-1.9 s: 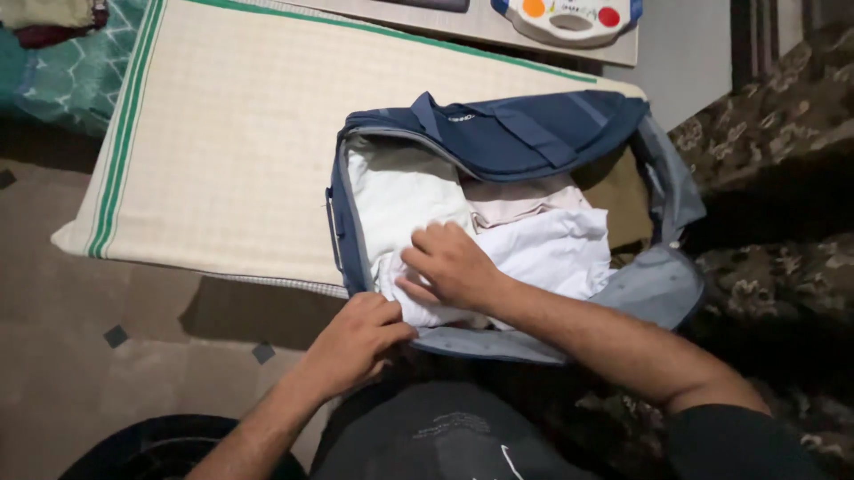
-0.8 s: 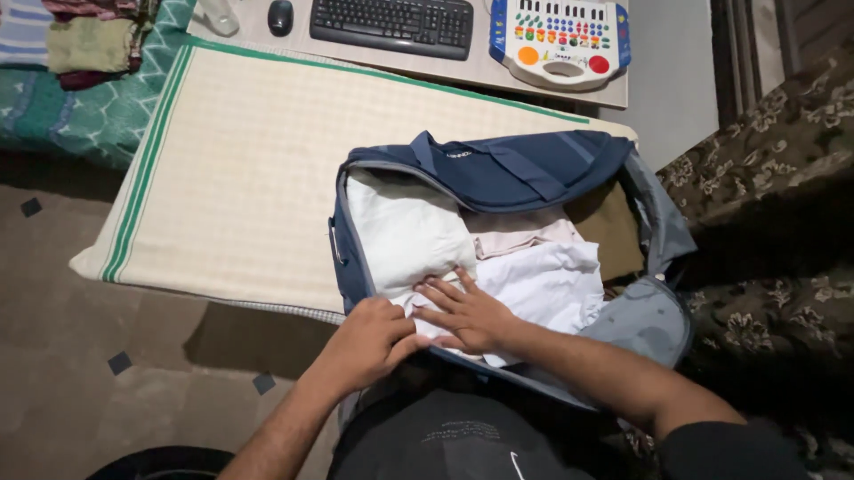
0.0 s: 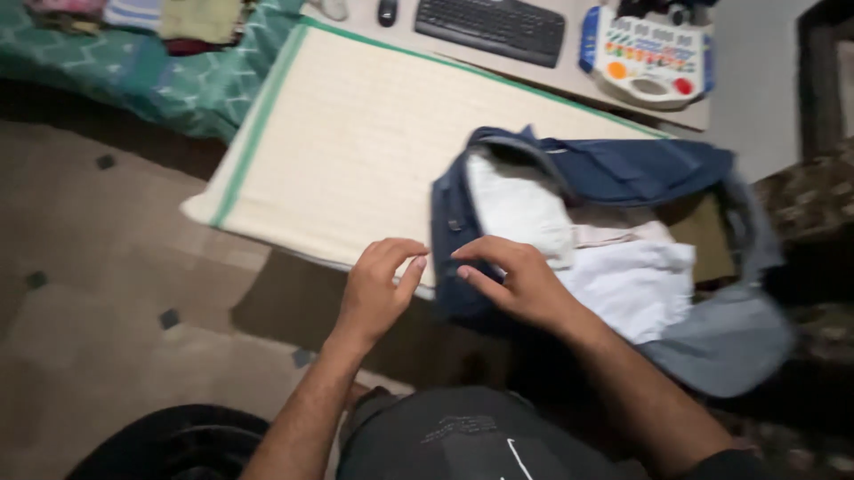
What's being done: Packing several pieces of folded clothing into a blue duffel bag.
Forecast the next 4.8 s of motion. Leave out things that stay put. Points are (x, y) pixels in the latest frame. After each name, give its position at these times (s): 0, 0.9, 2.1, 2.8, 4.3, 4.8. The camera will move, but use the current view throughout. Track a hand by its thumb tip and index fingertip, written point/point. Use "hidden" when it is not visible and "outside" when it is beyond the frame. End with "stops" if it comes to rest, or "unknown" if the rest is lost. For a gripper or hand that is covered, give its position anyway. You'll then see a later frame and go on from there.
left hand: (421, 262)/(422, 251) (28, 131)/(32, 121) outside outside outside outside
right hand: (464, 273)/(457, 258) (148, 130)/(155, 134) outside outside outside outside

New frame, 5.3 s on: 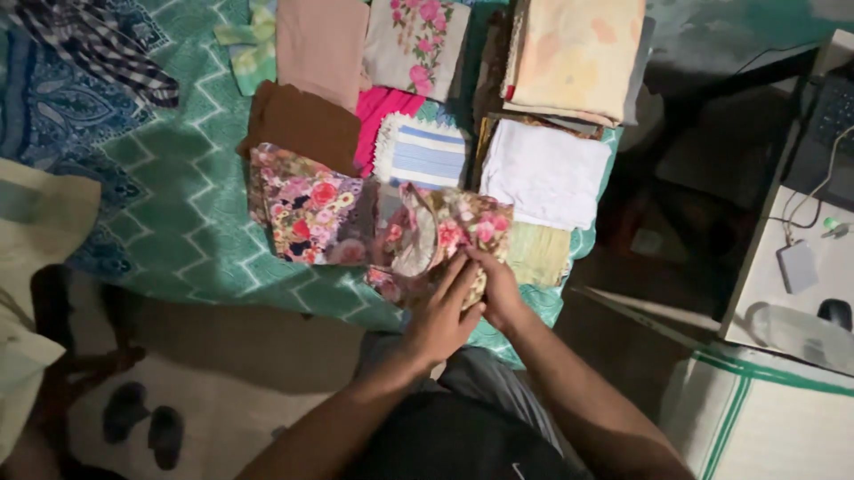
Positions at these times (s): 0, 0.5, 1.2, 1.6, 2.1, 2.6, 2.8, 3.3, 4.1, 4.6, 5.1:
pink and tan floral garment: (438, 243) (442, 270) outside outside outside outside outside outside outside outside outside
left hand: (476, 306)/(471, 264) (377, 228)/(401, 236) (590, 439)/(633, 386) outside outside outside outside outside outside outside outside
right hand: (473, 251)/(462, 255) (505, 277)/(495, 270) (603, 459)/(639, 417) outside outside outside outside outside outside outside outside

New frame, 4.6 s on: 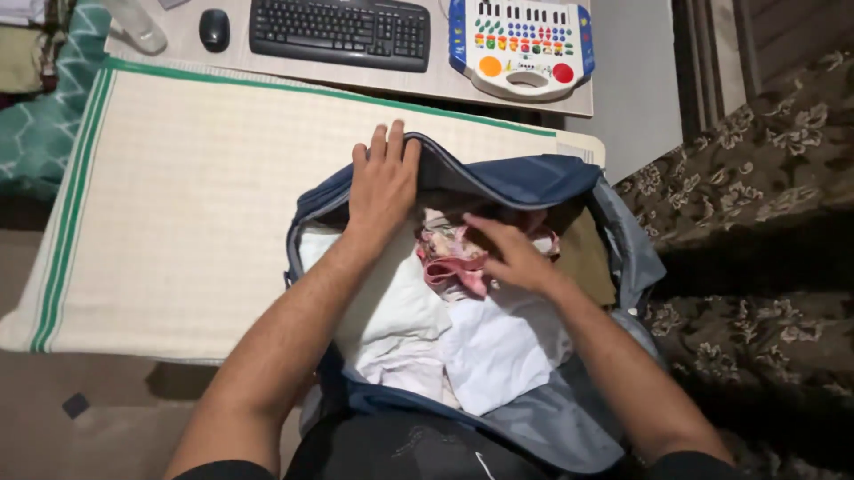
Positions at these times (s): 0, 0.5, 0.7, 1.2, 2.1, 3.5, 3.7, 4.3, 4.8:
blue duffel bag: (470, 293) (470, 283) (471, 281) (484, 276) (473, 282) (164, 170) stops
left hand: (408, 168)/(410, 150) (408, 156)/(410, 131) (407, 155)/(408, 126) (418, 174)/(420, 138) (374, 276)/(383, 253) outside outside outside outside
right hand: (485, 265)/(470, 219) (500, 234)/(499, 212) (474, 225)/(481, 198) (437, 257)/(448, 212) (414, 262)/(419, 240) outside outside outside outside

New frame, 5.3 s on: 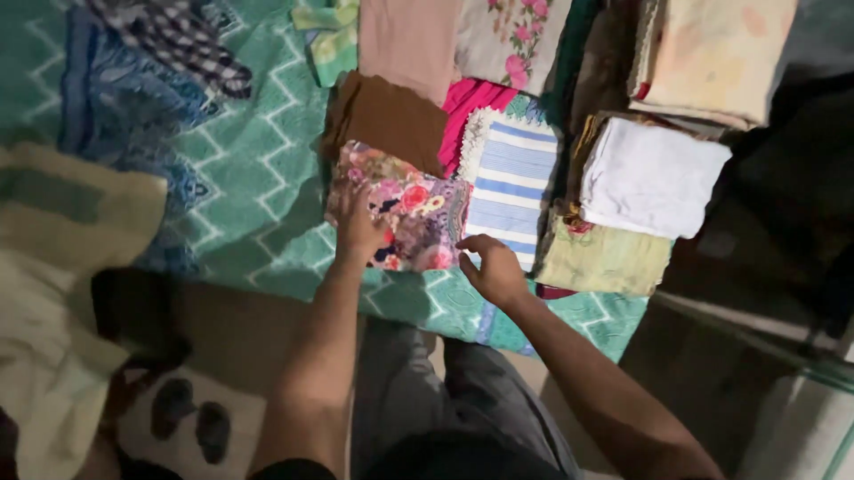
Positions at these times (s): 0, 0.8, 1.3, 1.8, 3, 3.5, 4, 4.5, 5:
purple floral cloth with red roses: (403, 213) (432, 263) (515, 303) outside outside outside outside outside outside
left hand: (388, 217)/(372, 185) (425, 279)/(430, 265) (473, 313)/(498, 307) outside outside outside outside outside outside
right hand: (462, 258)/(459, 246) (448, 263)/(441, 242) (555, 353)/(563, 336) outside outside outside outside outside outside

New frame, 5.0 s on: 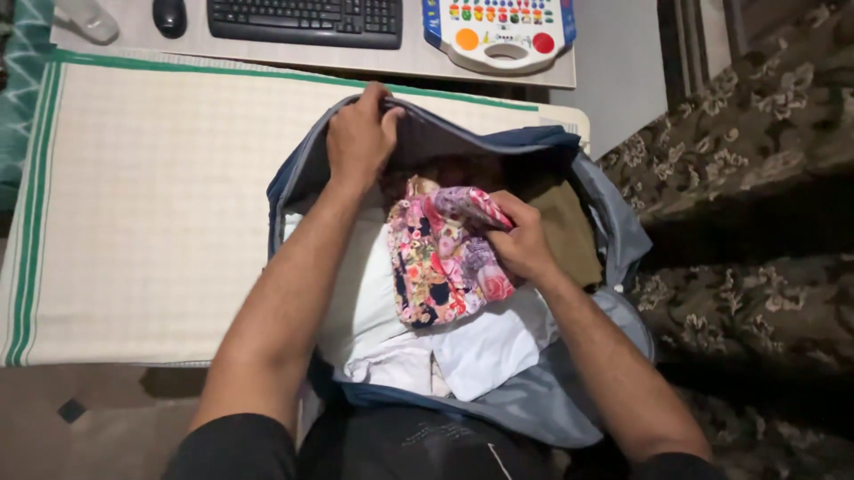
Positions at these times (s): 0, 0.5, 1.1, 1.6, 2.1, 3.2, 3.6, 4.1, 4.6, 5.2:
blue duffel bag: (456, 267) (452, 270) (464, 269) (467, 271) (455, 277) (408, 233) stops
purple floral cloth with red roses: (447, 253) (453, 236) (463, 250) (466, 246) (479, 244) (423, 222) (423, 222) hidden hidden hidden
left hand: (401, 110)/(386, 97) (397, 114)/(382, 98) (397, 118)/(377, 96) (401, 126)/(387, 105) (395, 157)/(391, 137) outside outside outside outside outside
right hand: (487, 226)/(481, 208) (491, 205)/(510, 203) (423, 197)/(420, 188) (412, 234)/(443, 191) (402, 230)/(423, 203) outside outside outside outside outside

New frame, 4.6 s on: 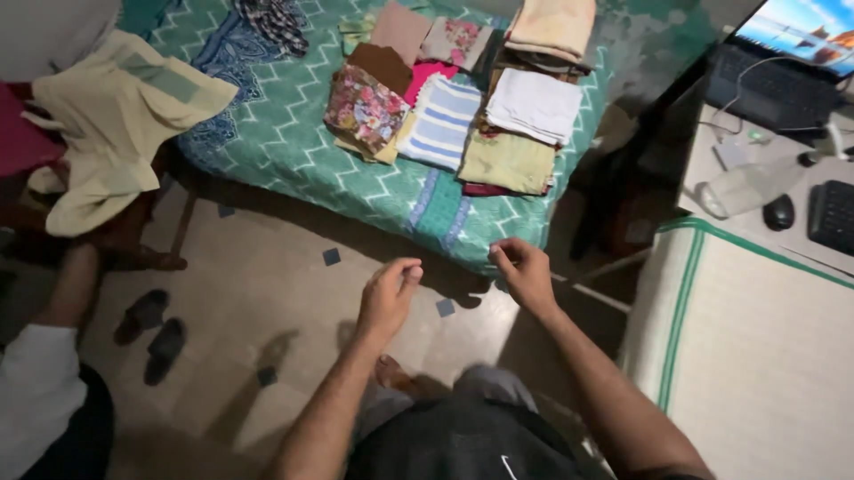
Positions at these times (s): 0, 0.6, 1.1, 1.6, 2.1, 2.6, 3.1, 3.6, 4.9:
brown multicolour floral cloth: (364, 111) (364, 111) (364, 111) (360, 106) (353, 93) (416, 90) (499, 199) (566, 428) outside
left hand: (419, 268)/(414, 260) (375, 111)/(372, 108) (369, 65)/(368, 62) (360, 62)/(361, 61) (356, 66)/(369, 54) (376, 62)/(386, 49) (492, 114)/(499, 106) (624, 379)/(652, 367) outside
right hand: (493, 248)/(493, 248) (442, 110)/(443, 116) (413, 96)/(418, 98) (388, 99)/(402, 96) (357, 72)/(364, 69) (426, 60)/(433, 50) (523, 196)/(538, 202) outside outside

